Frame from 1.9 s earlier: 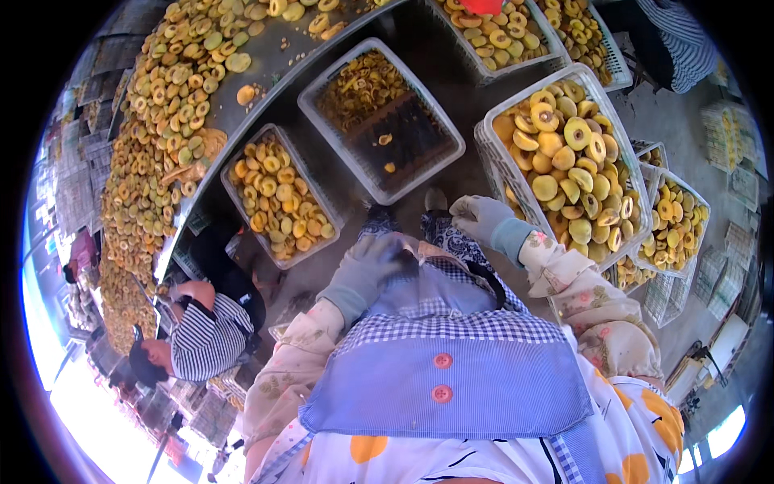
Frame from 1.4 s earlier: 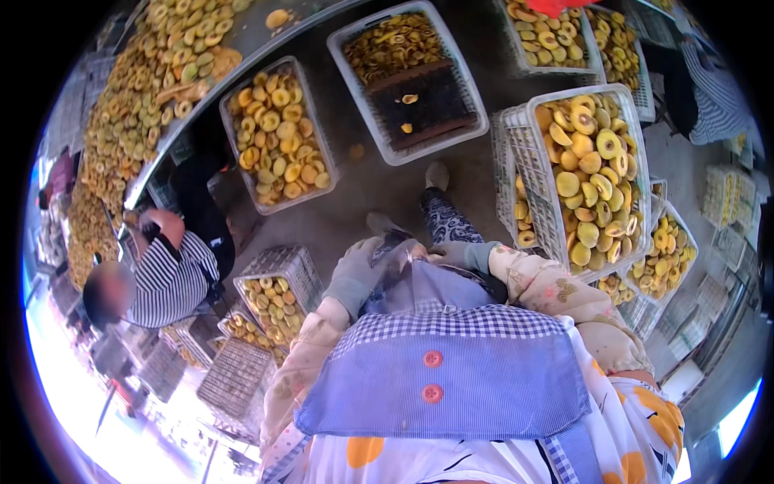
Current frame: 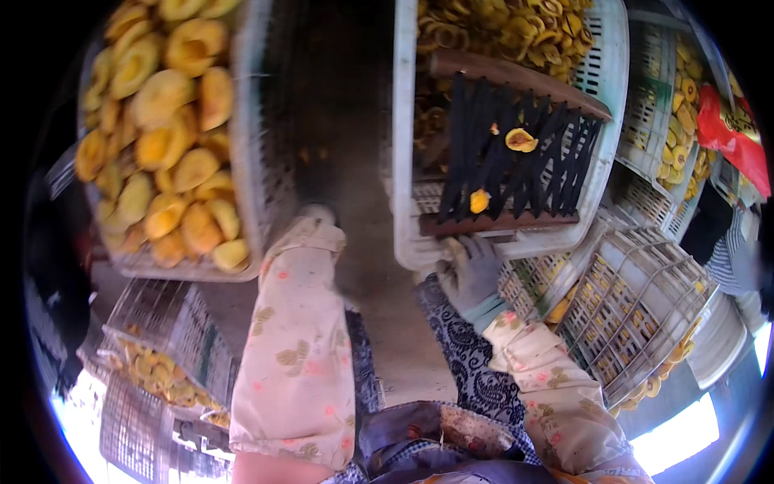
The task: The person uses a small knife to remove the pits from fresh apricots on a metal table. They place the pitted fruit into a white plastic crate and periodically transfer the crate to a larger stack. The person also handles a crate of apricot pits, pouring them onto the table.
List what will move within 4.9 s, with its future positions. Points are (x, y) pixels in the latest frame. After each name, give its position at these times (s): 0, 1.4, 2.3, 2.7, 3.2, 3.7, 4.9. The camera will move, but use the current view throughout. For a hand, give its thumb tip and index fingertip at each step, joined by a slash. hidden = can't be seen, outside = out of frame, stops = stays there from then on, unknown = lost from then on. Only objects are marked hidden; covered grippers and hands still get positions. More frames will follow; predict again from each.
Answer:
white crate of pitted apricot halves: (169, 133) (178, 111) (187, 253) (279, 333) (326, 293) (318, 301) (316, 365)
left hand: (327, 172)/(322, 155) (183, 238)/(188, 227) (225, 253)/(229, 237) (324, 345)/(323, 334) (401, 357)/(398, 347) (387, 379)/(384, 370) (412, 386)/(413, 380)
right hand: (445, 262)/(451, 238) (304, 187)/(309, 176) (432, 309)/(432, 298) (391, 343)/(390, 333) (266, 146)/(288, 144) (223, 208)/(244, 181) (233, 372)/(233, 359)

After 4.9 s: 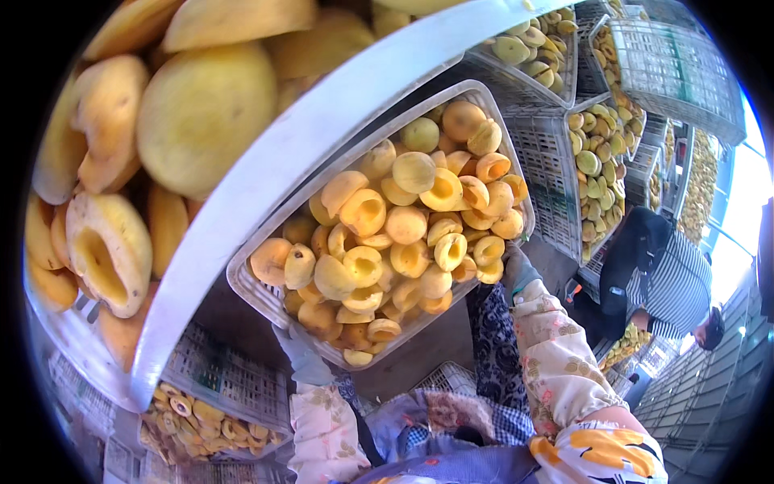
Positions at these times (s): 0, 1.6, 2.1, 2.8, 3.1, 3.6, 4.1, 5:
left hand: (292, 319)/(278, 308) (322, 315)/(295, 298) (317, 302)/(313, 275) (353, 195)/(342, 169) (384, 196)/(357, 169) (361, 204)/(346, 176) (426, 181)/(436, 137) (474, 193)/(485, 154)
right hand: (501, 242)/(493, 236) (519, 249)/(519, 239) (378, 259)/(362, 235) (397, 193)/(387, 170) (455, 221)/(456, 197) (425, 211)/(415, 195) (475, 130)/(480, 112) (478, 169)/(478, 147)

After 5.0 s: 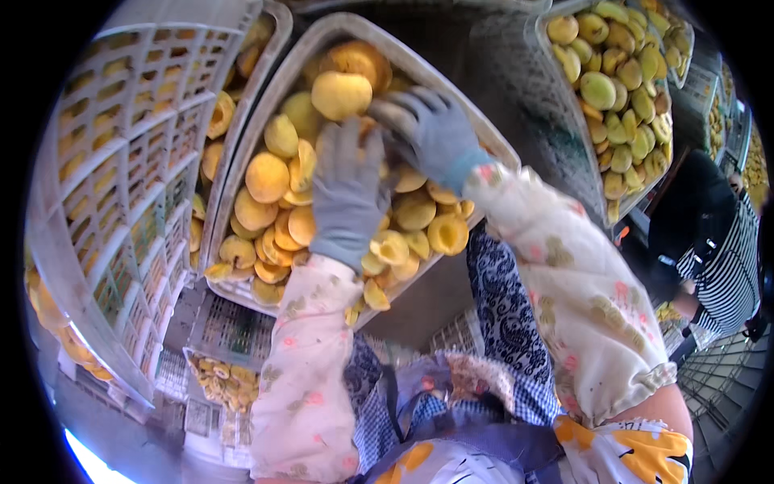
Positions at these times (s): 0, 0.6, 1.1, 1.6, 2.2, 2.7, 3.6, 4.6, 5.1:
left hand: (391, 175)/(378, 129) (317, 289)/(292, 268) (253, 283)/(231, 277) (241, 271)/(204, 265) unknown
right hand: (392, 141)/(380, 114) (417, 118)/(397, 98) (392, 140)/(378, 127) (395, 169)/(382, 158) (427, 185)/(420, 174) (456, 160)/(448, 139) (412, 214)/(403, 197) (417, 110)/(414, 108) (350, 82)/(345, 48)

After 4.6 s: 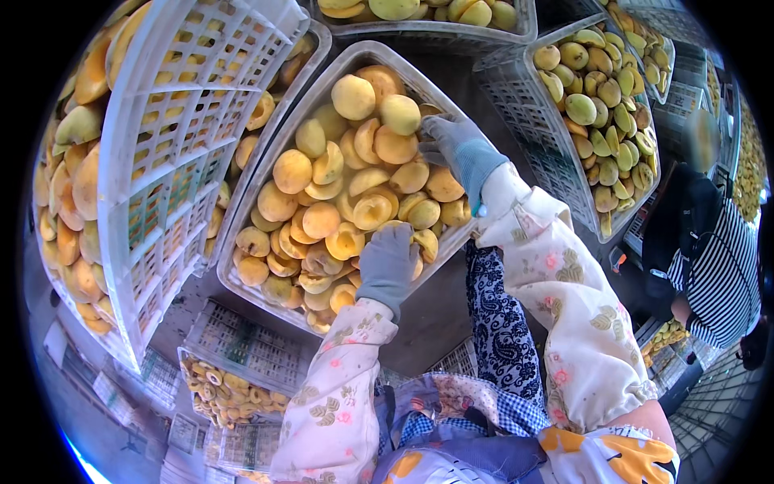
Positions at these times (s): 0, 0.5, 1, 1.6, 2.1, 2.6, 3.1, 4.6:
left hand: (415, 247)/(406, 230) (417, 248)/(408, 229) (402, 263)/(388, 242) (297, 323)/(290, 308) (320, 333)/(305, 326) (359, 298)/(360, 289) (397, 269)/(388, 257) (299, 222)/(290, 203)
right hand: (426, 125)/(423, 125) (374, 97)/(372, 69) (349, 106)/(338, 76) (388, 242)/(379, 229) (402, 313)/(394, 295) (386, 306)/(385, 299) (408, 263)/(412, 249) (360, 224)/(347, 207)

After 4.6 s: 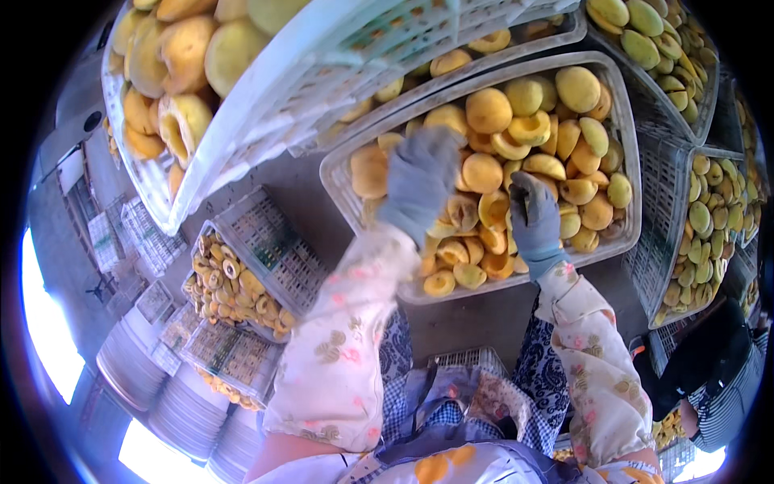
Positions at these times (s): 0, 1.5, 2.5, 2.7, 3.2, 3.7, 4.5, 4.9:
left hand: (457, 162)/(460, 139) (412, 246)/(419, 225) (420, 286)/(419, 282) (434, 285)/(430, 278) (516, 248)/(513, 235) (526, 213)/(518, 196) (584, 148)/(575, 128) (412, 364)/(410, 359)
right hand: (512, 200)/(513, 178) (429, 219)/(420, 202) (466, 277)/(467, 272) (465, 278)/(467, 271) (522, 241)/(529, 234) (545, 244)/(548, 234) (589, 172)/(597, 165) (620, 193)/(620, 195)

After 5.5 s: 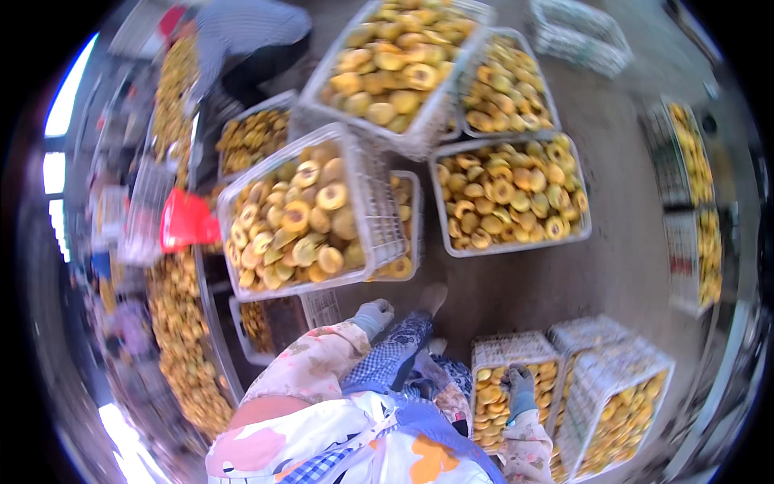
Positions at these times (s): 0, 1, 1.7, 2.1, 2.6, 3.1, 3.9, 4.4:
white crate of apricot halves with pits: (510, 194) (510, 194) (510, 194) (511, 198) (514, 227) (516, 247) (540, 247) (483, 335)
left hand: (392, 313)/(388, 310) (448, 294)/(447, 295) (442, 231)/(428, 233) (431, 204)/(429, 212) (449, 276)/(452, 278) (466, 303)/(470, 305) (468, 330)/(472, 331) (455, 442)/(460, 439)
right hand: (510, 371)/(512, 367) (626, 259)/(627, 260) (585, 184)/(588, 191) (578, 168)/(569, 174) (567, 174)/(561, 180) (566, 189)/(565, 188) (599, 168)/(593, 169) (529, 167)/(519, 168)

